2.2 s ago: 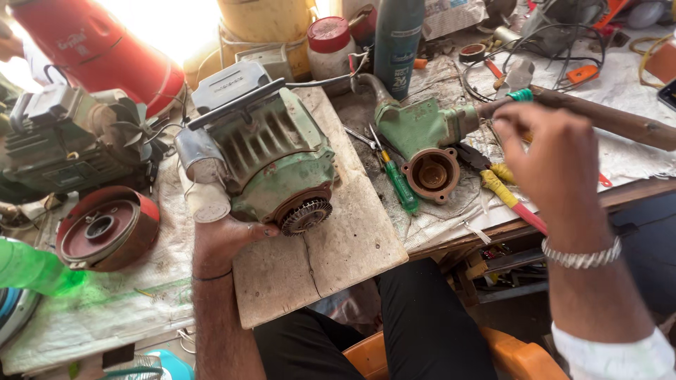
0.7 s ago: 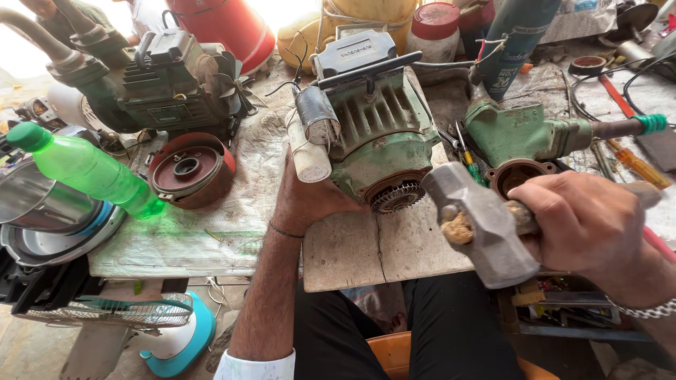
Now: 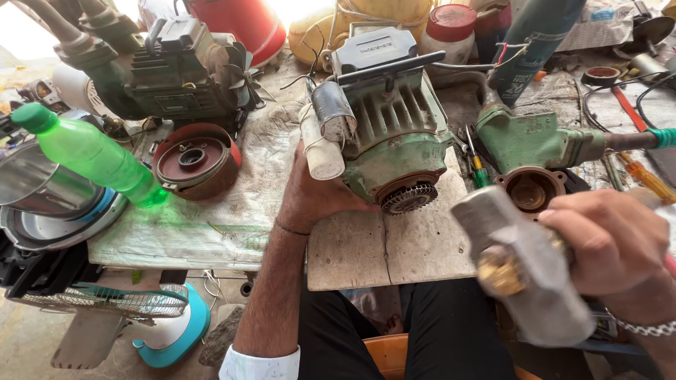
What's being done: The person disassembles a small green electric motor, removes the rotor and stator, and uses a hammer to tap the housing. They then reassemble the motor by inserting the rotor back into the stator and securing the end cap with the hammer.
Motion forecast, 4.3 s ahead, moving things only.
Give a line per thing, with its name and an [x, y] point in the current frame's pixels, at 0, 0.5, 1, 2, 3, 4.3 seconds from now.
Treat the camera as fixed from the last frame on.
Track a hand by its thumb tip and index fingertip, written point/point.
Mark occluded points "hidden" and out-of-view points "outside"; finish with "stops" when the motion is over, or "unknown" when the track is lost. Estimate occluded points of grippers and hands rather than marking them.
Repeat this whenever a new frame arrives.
wooden-handled sledge hammer: [539, 262] [416, 232] [432, 297] [535, 269] [516, 206] [457, 266]
left hand: [378, 209]/[341, 134] [378, 194]/[342, 125] [374, 205]/[337, 126] [379, 207]/[338, 122] [381, 203]/[352, 131] [370, 198]/[344, 128]
right hand: [512, 228]/[547, 206] [430, 239]/[449, 209] [435, 249]/[441, 228] [525, 243]/[558, 213] [524, 214]/[545, 179] [477, 249]/[476, 227]

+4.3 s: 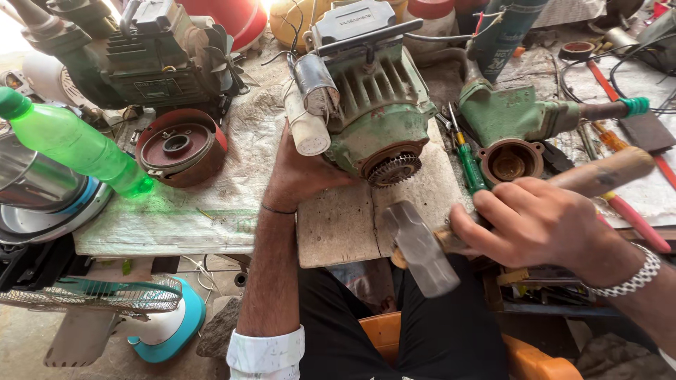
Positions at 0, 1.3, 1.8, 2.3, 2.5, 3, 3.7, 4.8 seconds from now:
wooden-handled sledge hammer: [444, 242] [428, 228] [431, 230] [487, 286] [521, 232] [489, 123] [669, 147] [661, 143]
small green electric motor: [364, 97] [371, 94] [370, 97] [370, 97] [370, 95] [369, 98] [363, 101] [334, 86]
flat wooden board: [375, 197] [375, 197] [375, 197] [375, 197] [375, 197] [375, 197] [375, 197] [383, 164]
left hand: [358, 182]/[329, 113] [363, 175]/[336, 106] [361, 175]/[332, 110] [365, 183]/[338, 120] [364, 181]/[338, 120] [363, 180]/[334, 114] [365, 196]/[267, 114] [335, 109]/[289, 105]
right hand: [463, 225]/[460, 204] [444, 235]/[444, 196] [448, 235]/[443, 197] [482, 274]/[490, 221] [491, 221]/[514, 169] [492, 149]/[512, 113] [626, 144]/[638, 139] [440, 85]/[432, 69]

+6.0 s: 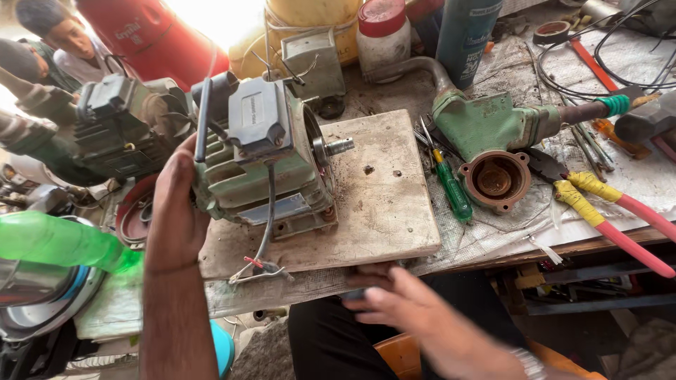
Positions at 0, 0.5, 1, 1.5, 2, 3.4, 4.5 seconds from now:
small green electric motor: [264, 156] [263, 154] [266, 156] [262, 158] [262, 158] [254, 166] [254, 166]
round dark red motor end cap: [137, 216] [137, 216] [137, 216] [137, 216] [137, 216] [165, 199] [196, 288]
left hand: [181, 162]/[211, 135] [163, 167]/[205, 163] [184, 181]/[203, 150] [178, 185]/[204, 161] [151, 208]/[189, 155] [172, 203]/[164, 197] [166, 325]/[175, 300]
right hand: [374, 296]/[359, 285] [352, 154]/[348, 134] [340, 147]/[358, 143] [342, 154]/[357, 157] [358, 147]/[393, 170] [397, 191]/[408, 203] [395, 289]/[411, 219]

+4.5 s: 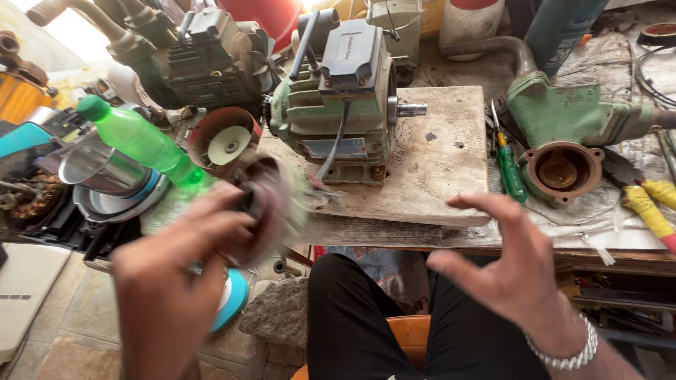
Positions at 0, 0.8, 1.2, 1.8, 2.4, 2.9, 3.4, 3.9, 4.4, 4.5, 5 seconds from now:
round dark red motor end cap: [259, 209] [464, 189] [461, 189] [464, 189] [464, 190] [463, 188] [461, 197] [448, 196] [464, 185] stops
small metal screws: hidden hidden [437, 166] [437, 166] [437, 166] [437, 166] [438, 163] hidden hidden hidden [454, 126]
left hand: [229, 234]/[241, 213] [454, 204]/[446, 182] [465, 238]/[425, 163] [470, 240]/[426, 165] [469, 241]/[424, 168] [470, 238]/[424, 168] [470, 239]/[426, 167] [471, 233]/[427, 164] [470, 229]/[426, 161] [470, 230]/[426, 161] [469, 239]/[425, 165]
right hand: [434, 259]/[467, 196] [461, 243]/[506, 166] [482, 213]/[506, 162] [548, 94]/[558, 75] [493, 193]/[492, 172] [458, 167]/[458, 160] [443, 165]/[448, 155] [446, 161]/[463, 155] [464, 118]/[470, 111] [461, 123]/[466, 116] [474, 115]/[460, 107]

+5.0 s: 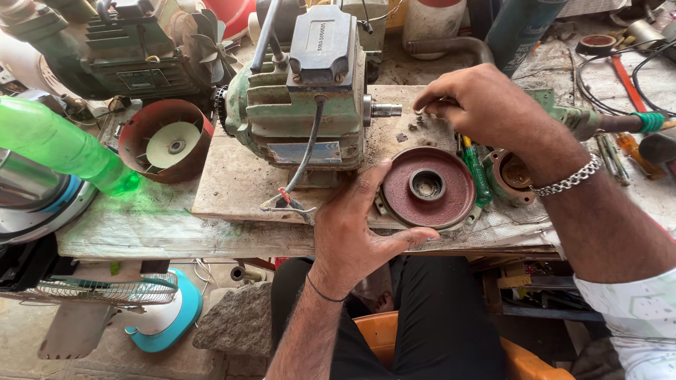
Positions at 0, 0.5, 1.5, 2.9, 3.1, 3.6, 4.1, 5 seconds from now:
right hand: [434, 114]/[421, 105] [432, 125]/[423, 111] [419, 131]/[414, 119] [446, 71]/[432, 68] [453, 63]/[435, 59] [418, 109]/[414, 97] [455, 76]/[452, 64] [414, 193]/[418, 178]

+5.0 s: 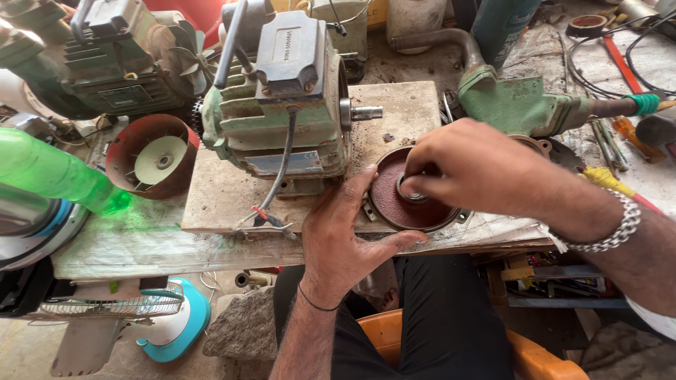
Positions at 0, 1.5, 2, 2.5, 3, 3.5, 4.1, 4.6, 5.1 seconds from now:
left hand: [425, 243]/[376, 171] [426, 241]/[377, 171] [424, 243]/[375, 172] [425, 241]/[376, 172] [425, 240]/[377, 170] [426, 243]/[378, 170] [424, 241]/[375, 172] [413, 243]/[365, 173] [403, 243]/[357, 174]
right hand: [407, 192]/[411, 176] [474, 115]/[479, 98] [448, 150]/[436, 136] [404, 136]/[405, 131] [418, 124]/[414, 122] [423, 133]/[420, 131] [456, 96]/[477, 83] [640, 146]/[650, 133] [630, 172]/[643, 167]

